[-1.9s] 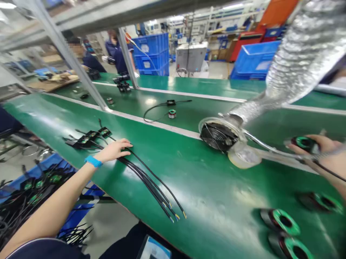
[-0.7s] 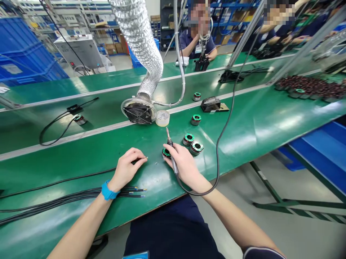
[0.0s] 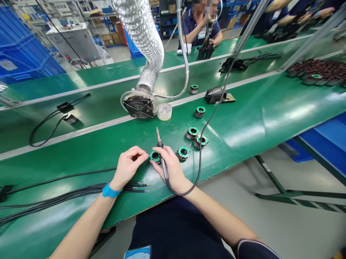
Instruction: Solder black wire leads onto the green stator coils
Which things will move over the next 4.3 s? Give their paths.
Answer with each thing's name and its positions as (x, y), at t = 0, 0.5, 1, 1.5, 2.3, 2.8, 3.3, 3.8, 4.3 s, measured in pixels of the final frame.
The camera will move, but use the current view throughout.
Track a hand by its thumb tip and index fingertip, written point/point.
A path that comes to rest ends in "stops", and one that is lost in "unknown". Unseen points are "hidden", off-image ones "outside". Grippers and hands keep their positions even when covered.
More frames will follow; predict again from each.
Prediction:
soldering iron: (163, 158) (163, 164) (195, 175) (194, 171) (197, 171) (193, 165) (195, 165) (197, 169) (193, 168)
black cable with module: (68, 176) (73, 176) (77, 174) (78, 174) (80, 173) stops
left hand: (148, 154)/(147, 159) (153, 159)/(151, 164) (153, 158)/(152, 164) (153, 158)/(152, 163) (153, 158)/(152, 164) (153, 158)/(152, 164) (152, 158)/(151, 164) (153, 161)/(152, 166) (152, 161)/(151, 167)
right hand: (154, 161)/(152, 150) (149, 168)/(149, 151) (184, 164)/(173, 173) (181, 160)/(171, 170) (185, 159)/(175, 168) (182, 154)/(173, 165) (187, 154)/(177, 164) (187, 157)/(177, 167) (181, 156)/(172, 168)

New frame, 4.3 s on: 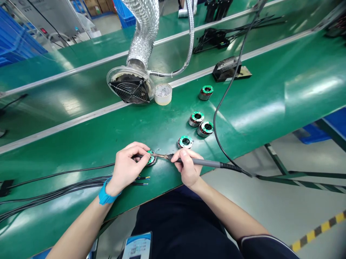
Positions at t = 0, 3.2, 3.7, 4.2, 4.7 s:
soldering iron: (197, 162) hidden (198, 140) (166, 156) (155, 149)
green stator coil: (150, 158) hidden (18, 113) stops
green stator coil: hidden hidden (187, 134) (140, 150) (147, 149)
black cable with module: (70, 171) outside stops
black cable with module: hidden hidden hidden (70, 187) (50, 193)
left hand: (150, 154)/(148, 160) (109, 101)/(110, 94) (148, 143)/(142, 132) (12, 199)/(20, 209) (131, 174)/(135, 172)

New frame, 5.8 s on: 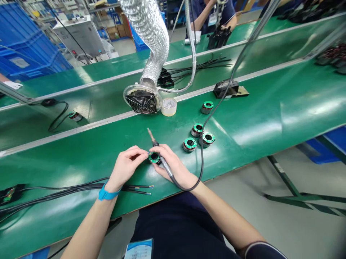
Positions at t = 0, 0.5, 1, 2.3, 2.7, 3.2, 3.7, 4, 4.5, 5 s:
soldering iron: (163, 161) (166, 159) (196, 174) (197, 176) (194, 173) (194, 175) (197, 177) (197, 176) (195, 174) (194, 173)
black cable with module: (76, 185) (76, 184) (81, 181) (85, 180) (86, 177) stops
left hand: (148, 155)/(148, 158) (153, 158)/(151, 162) (152, 158)/(152, 163) stops
right hand: (154, 164)/(150, 150) (155, 165)/(152, 150) (183, 164)/(174, 172) (188, 164)/(177, 171) (185, 161)/(175, 169) (183, 163)/(173, 170) (189, 165)/(178, 171) (190, 165)/(177, 171) (186, 162)/(175, 169) (183, 161)/(173, 168)

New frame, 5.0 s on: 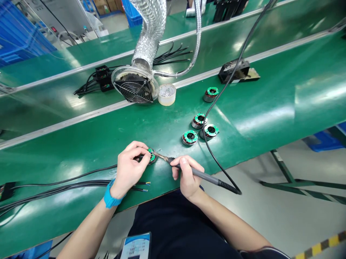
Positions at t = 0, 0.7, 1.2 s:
soldering iron: (195, 171) (200, 155) (199, 162)
black cable with module: (73, 178) (76, 177) (79, 175)
right hand: (182, 157)/(171, 165) (192, 143)/(183, 152) (189, 150)/(177, 157)

